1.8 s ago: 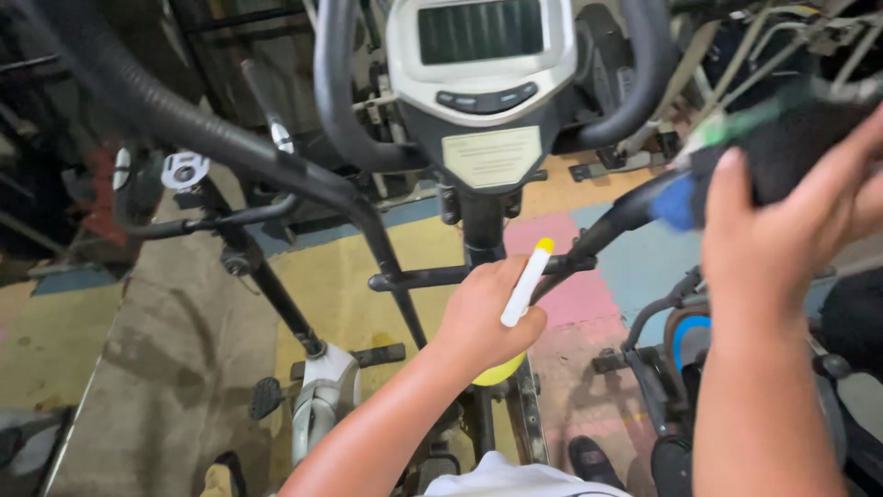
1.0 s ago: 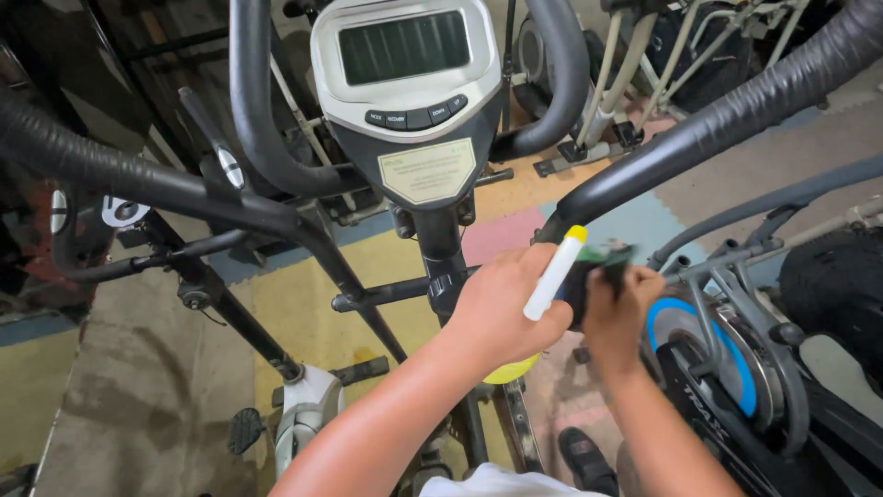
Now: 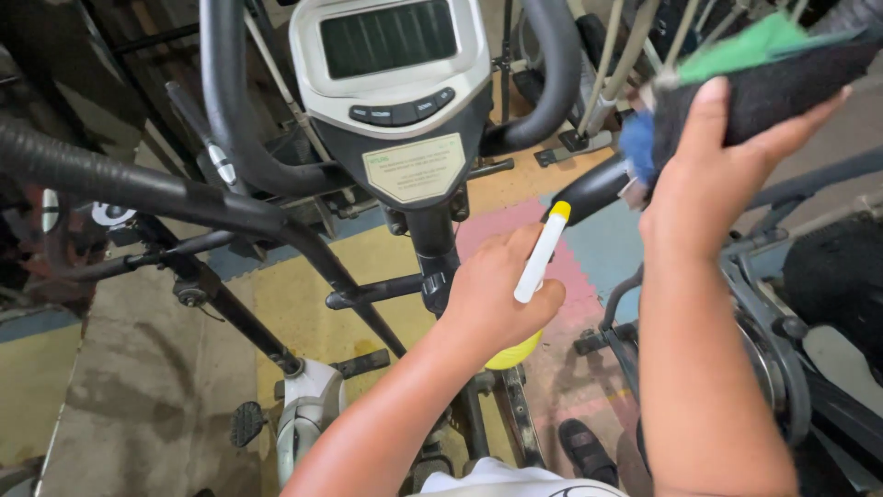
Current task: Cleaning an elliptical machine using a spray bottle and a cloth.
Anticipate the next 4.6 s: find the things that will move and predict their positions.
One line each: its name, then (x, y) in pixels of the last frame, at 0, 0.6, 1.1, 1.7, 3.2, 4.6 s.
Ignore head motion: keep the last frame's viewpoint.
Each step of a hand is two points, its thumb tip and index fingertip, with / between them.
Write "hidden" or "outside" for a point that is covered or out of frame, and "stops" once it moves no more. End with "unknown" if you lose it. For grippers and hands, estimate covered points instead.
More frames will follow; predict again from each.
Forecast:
yellow spray bottle with white nozzle: (527, 289) (512, 301) (503, 318) (503, 325) (517, 312) (415, 314)
black, green and blue cloth: (745, 94) (587, 211) (556, 252) (564, 231) (598, 202) (446, 276)
left hand: (551, 284)/(546, 239) (531, 301)/(529, 257) (525, 318)/(522, 272) (529, 330)/(526, 286) (545, 314)/(544, 274) (440, 313)/(427, 278)
right hand: (717, 110)/(842, 89) (555, 212)/(608, 197) (538, 260)/(559, 239) (553, 228)/(569, 204) (575, 195)/(627, 183) (453, 300)/(444, 266)

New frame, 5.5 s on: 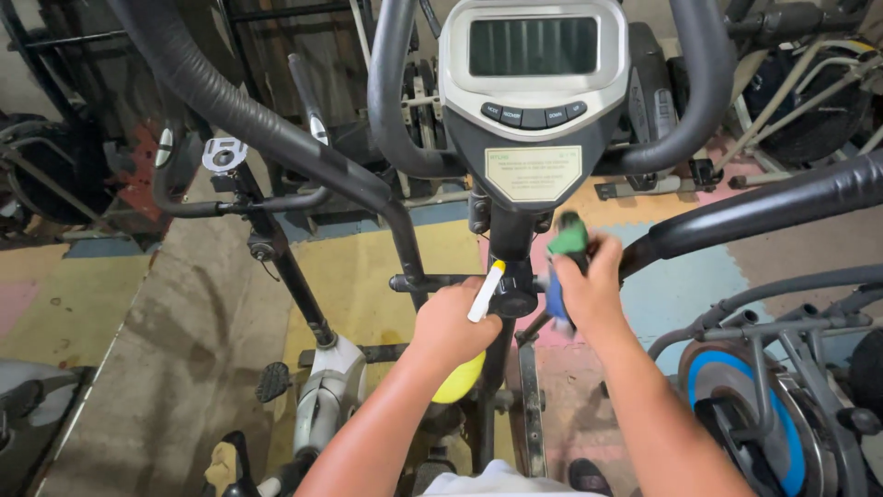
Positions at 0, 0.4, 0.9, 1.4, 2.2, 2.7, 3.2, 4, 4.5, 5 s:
yellow spray bottle with white nozzle: (477, 312) (456, 314) (460, 307) (472, 324) (504, 368) (523, 373) (544, 358) (526, 367) (498, 367) (487, 366)
black, green and blue cloth: (567, 258) (507, 230) (494, 271) (562, 275) (539, 283) (559, 314) (561, 312) (566, 309) (525, 297) (513, 318)
left hand: (492, 320)/(487, 291) (475, 315)/(466, 289) (479, 310)/(473, 285) (484, 326)/(482, 304) (515, 379)/(513, 357) (533, 377)/(523, 357) (559, 355)/(536, 341) (538, 361)/(521, 332) (511, 358)/(505, 330) (500, 360)/(496, 336)
right hand: (560, 255)/(584, 239) (504, 255)/(529, 220) (505, 297)/(494, 279) (580, 298)/(568, 268) (544, 295)/(536, 283) (542, 349)/(531, 319) (552, 373)/(542, 358) (563, 328)/(573, 295) (522, 303)/(524, 270) (524, 284)/(522, 279)

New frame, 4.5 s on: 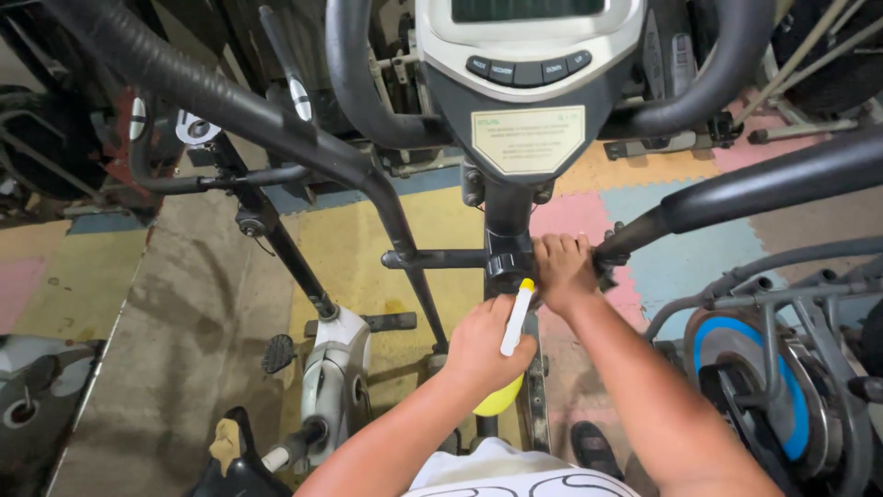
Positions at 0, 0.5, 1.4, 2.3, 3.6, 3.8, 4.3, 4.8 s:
yellow spray bottle with white nozzle: (509, 344) (498, 342) (454, 328) (409, 333) (434, 329) (419, 321) (404, 328) (401, 338)
black, green and blue cloth: (538, 269) (525, 291) (498, 335) (437, 260) (473, 358) (460, 349) (434, 273) (425, 263)
left hand: (523, 335)/(518, 305) (512, 337)/(508, 311) (469, 325)/(463, 303) (425, 330)/(418, 309) (445, 325)/(438, 311) (426, 318)/(418, 311) (411, 327)/(401, 315) (411, 332)/(402, 320)
right hand: (535, 276)/(538, 240) (538, 255)/(536, 251) (511, 347)/(487, 310) (449, 260)/(453, 251) (490, 364)/(469, 340) (484, 356)/(459, 327) (454, 293)/(434, 253) (438, 265)/(446, 238)

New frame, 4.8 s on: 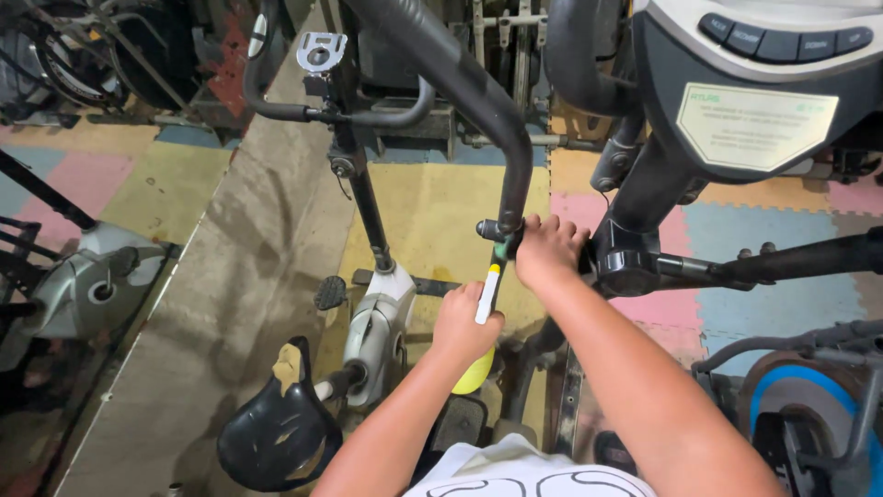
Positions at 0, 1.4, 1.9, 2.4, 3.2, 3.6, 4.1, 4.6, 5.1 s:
yellow spray bottle with white nozzle: (481, 316) (535, 342) (546, 351) (550, 333) (556, 327) (586, 336) (592, 335) (598, 327) (592, 322)
black, green and blue cloth: (510, 246) (589, 289) (594, 348) (616, 295) (630, 280) (700, 319) (701, 320) (714, 227) (647, 222)
left hand: (493, 313)/(485, 299) (548, 341)/(544, 315) (562, 355)/(557, 336) (568, 332)/(566, 297) (576, 325)/(577, 289) (602, 337)/(601, 312) (614, 333)/(612, 297) (622, 317)/(624, 279) (618, 317)/(623, 276)
right hand: (524, 250)/(537, 223) (612, 319)/(583, 290) (626, 361)/(583, 329) (614, 316)/(642, 267) (621, 296)/(629, 262) (699, 301)/(691, 298) (697, 305)/(694, 299) (688, 217)/(755, 183) (607, 263)/(649, 207)

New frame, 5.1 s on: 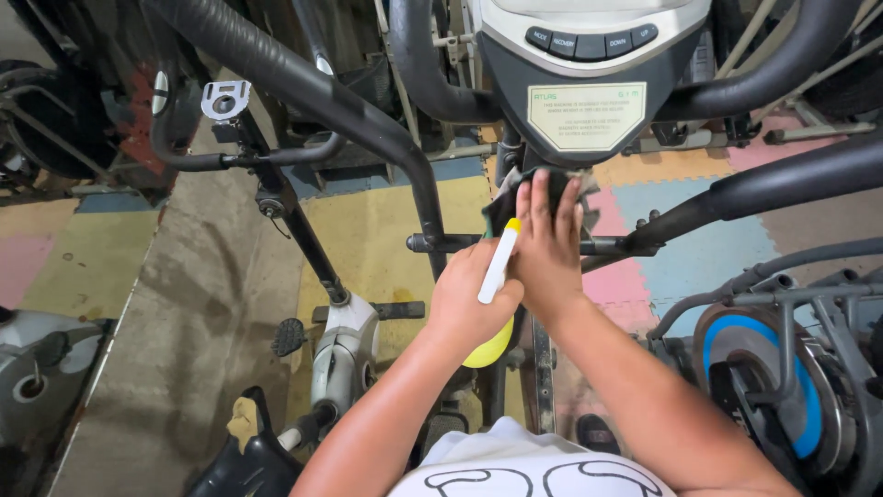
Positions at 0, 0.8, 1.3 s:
yellow spray bottle with white nozzle: (488, 293) (462, 297) (469, 294)
black, green and blue cloth: (531, 197) (548, 243) (550, 278)
left hand: (510, 284)/(509, 247) (485, 292)/(481, 263) (492, 288)/(488, 264)
right hand: (505, 240)/(529, 184) (535, 254)/(546, 225) (581, 247)/(536, 235)

